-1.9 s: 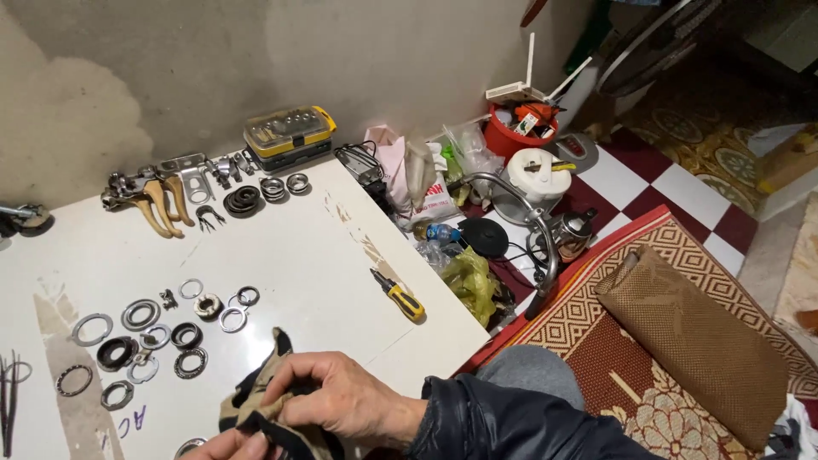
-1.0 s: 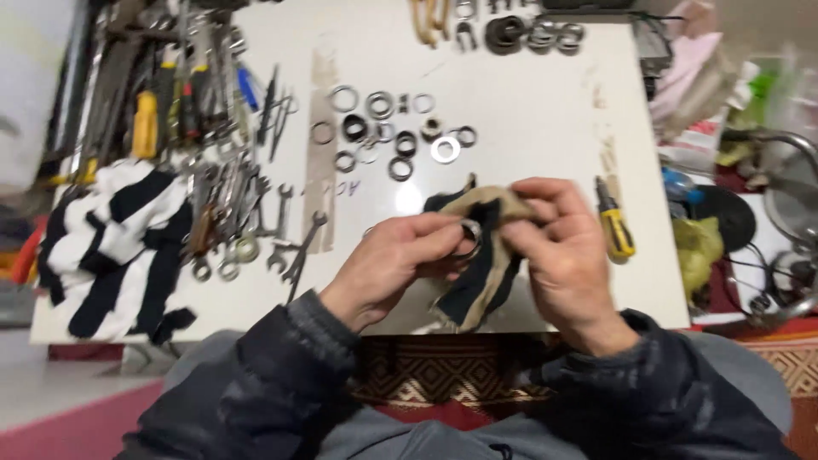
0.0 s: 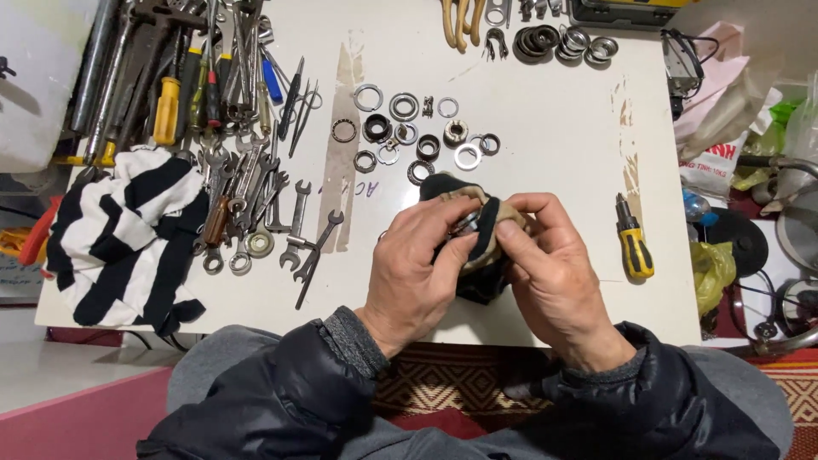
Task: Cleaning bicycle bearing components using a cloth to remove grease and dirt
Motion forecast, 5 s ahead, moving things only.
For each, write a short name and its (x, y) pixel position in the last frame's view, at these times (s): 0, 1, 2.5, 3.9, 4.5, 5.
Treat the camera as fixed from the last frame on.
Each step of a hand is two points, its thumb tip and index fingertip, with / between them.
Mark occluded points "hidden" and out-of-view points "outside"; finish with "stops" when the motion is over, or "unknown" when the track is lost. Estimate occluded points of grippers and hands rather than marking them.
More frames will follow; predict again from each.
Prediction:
black and tan striped cloth: (478, 239) (487, 259) (486, 245) (495, 266) (475, 262) (468, 250)
silver metal bearing cup: (467, 225) (484, 238) hidden (490, 271) (474, 234) (467, 246)
left hand: (477, 231)/(475, 201) (491, 247)/(494, 222) (478, 246)/(493, 221) (488, 265)/(505, 252) (471, 235)/(482, 225) (468, 237)/(469, 252)
right hand: (507, 222)/(505, 207) (509, 234)/(502, 230) (490, 244)/(500, 241) (514, 264)/(519, 238) (509, 246)/(511, 222) (484, 257)/(489, 229)

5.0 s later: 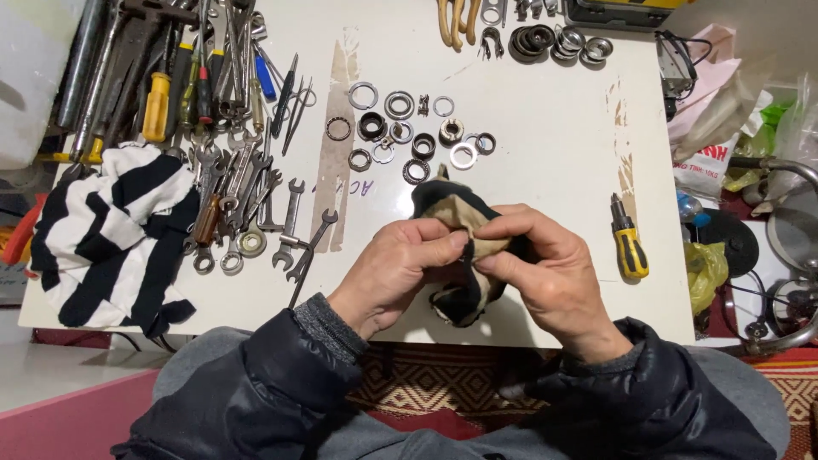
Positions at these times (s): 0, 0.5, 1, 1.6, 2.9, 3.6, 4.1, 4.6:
black and tan striped cloth: (465, 249) (473, 255) (490, 239) (473, 249) (475, 257) (471, 251) (479, 256) (471, 272)
left hand: (466, 236)/(466, 251) (472, 241)/(472, 257) (466, 231)/(479, 218) (468, 235)/(470, 240) (459, 234)/(469, 240) (453, 229)/(464, 208) (468, 247)/(467, 219) (481, 254)/(469, 223)
right hand: (481, 257)/(487, 228) (491, 265)/(492, 219) (523, 218)/(528, 180) (490, 263)/(492, 210) (481, 266)/(493, 220) (480, 250)/(486, 204) (482, 258)/(484, 227) (493, 264)/(493, 242)

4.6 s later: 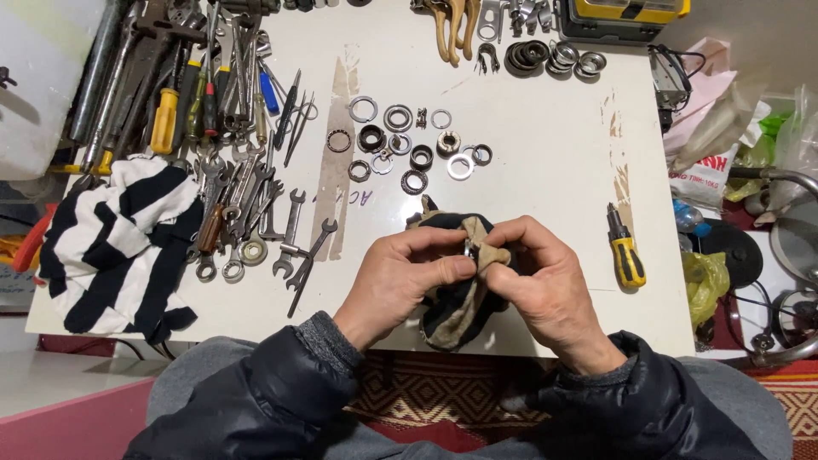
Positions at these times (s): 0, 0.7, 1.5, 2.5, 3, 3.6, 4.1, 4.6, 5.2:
black and tan striped cloth: (465, 281) (459, 302) (463, 304) (472, 312) (468, 286) (477, 274) stops
silver metal bearing cup: (468, 249) (472, 261) (467, 264) (469, 265) (463, 230) (467, 243) (463, 239) (465, 257) hidden
left hand: (474, 263)/(464, 233) (482, 278)/(470, 239) (483, 280)/(475, 241) (486, 286)/(485, 239) (473, 250)/(458, 210) (469, 246)/(466, 220) (468, 250)/(462, 231) (469, 263)/(473, 242) (478, 271)/(486, 249)
right hand: (487, 273)/(487, 251) (485, 286)/(483, 256) (491, 284)/(490, 257) (499, 272)/(491, 252) (487, 254)/(492, 228) (487, 256)/(503, 214) (498, 240)/(501, 212) (479, 257)/(481, 239) (479, 271)/(493, 265)

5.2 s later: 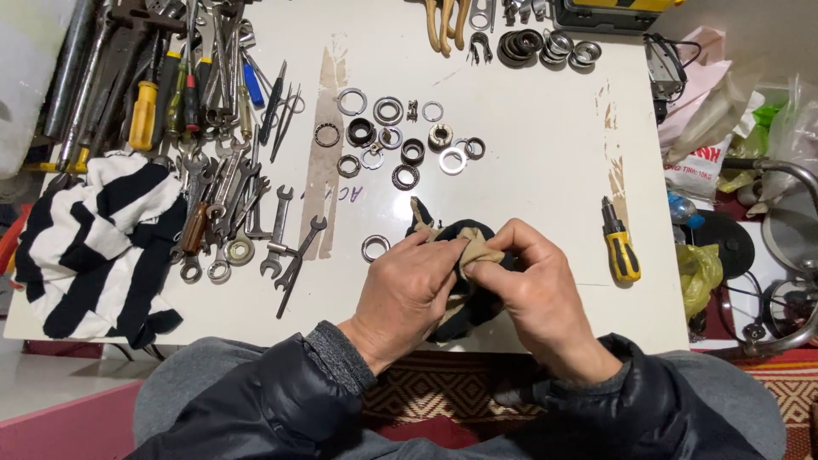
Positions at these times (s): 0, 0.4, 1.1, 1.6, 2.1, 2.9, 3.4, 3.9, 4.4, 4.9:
black and tan striped cloth: (465, 273) (472, 280) (470, 275) (462, 264) (463, 257) (464, 275) (467, 281) (469, 272) (473, 263) (457, 269)
silver metal bearing cup: hidden hidden (456, 224) (457, 239) (452, 239) (452, 245) hidden hidden hidden hidden
left hand: (464, 268)/(472, 245) (477, 269)/(479, 241) (462, 242)/(462, 212) (455, 244)/(463, 230) (454, 234)/(467, 233) (472, 262)/(473, 246) (491, 280)/(481, 237) (464, 250)/(464, 225) (494, 281)/(452, 230) (443, 226)/(443, 249)
right hand: (465, 268)/(480, 261) (484, 259)/(505, 259) (493, 232)/(503, 226) (478, 257)/(483, 218) (474, 259)/(488, 185) (480, 239)/(476, 224) (467, 239)/(472, 233) (475, 237)/(472, 229) (478, 230)/(478, 230) (462, 242)/(468, 243)

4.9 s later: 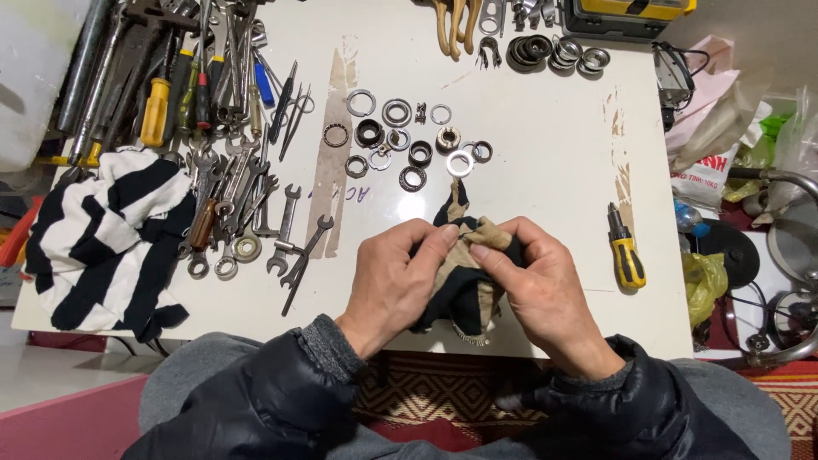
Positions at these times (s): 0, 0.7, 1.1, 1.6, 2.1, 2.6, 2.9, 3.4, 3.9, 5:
left hand: (453, 229)/(452, 252) (465, 246)/(461, 227) (457, 232)/(462, 235) (457, 235)/(437, 225) (468, 245)/(462, 231) (459, 247)/(466, 242) (457, 244)/(462, 237) (452, 246)/(458, 229) (454, 239)/(445, 225) (450, 243)/(449, 218)
right hand: (471, 245)/(477, 247) (475, 252)/(471, 232) (474, 254)/(466, 225) (470, 259)/(468, 238) (481, 242)/(476, 223) (486, 256)/(492, 232) (483, 267)/(490, 232) (481, 241)/(507, 220) (477, 259)/(468, 224) (489, 248)/(498, 218)

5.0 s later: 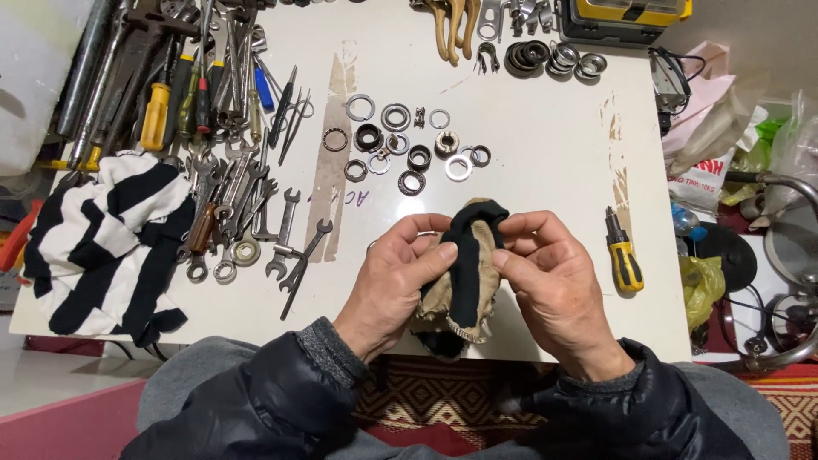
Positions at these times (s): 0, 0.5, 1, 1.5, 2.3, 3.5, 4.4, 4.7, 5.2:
black and tan striped cloth: (463, 275) (464, 282) (450, 285) (455, 288) (467, 283) (481, 274) stops
left hand: (452, 248)/(451, 223) (460, 250)/(458, 227) (454, 245)/(449, 233) (465, 253)/(455, 236) (470, 262)/(464, 234) (468, 255)/(451, 232) (480, 276)/(467, 232) (473, 265)/(461, 224) (471, 251)/(461, 226)
right hand: (491, 253)/(500, 223) (491, 258)/(497, 236) (478, 263)/(480, 230) (478, 259)/(479, 235) (490, 245)/(496, 229) (489, 248)/(497, 234) (493, 256)/(482, 240) (498, 236)/(474, 229) (544, 221)/(477, 237)

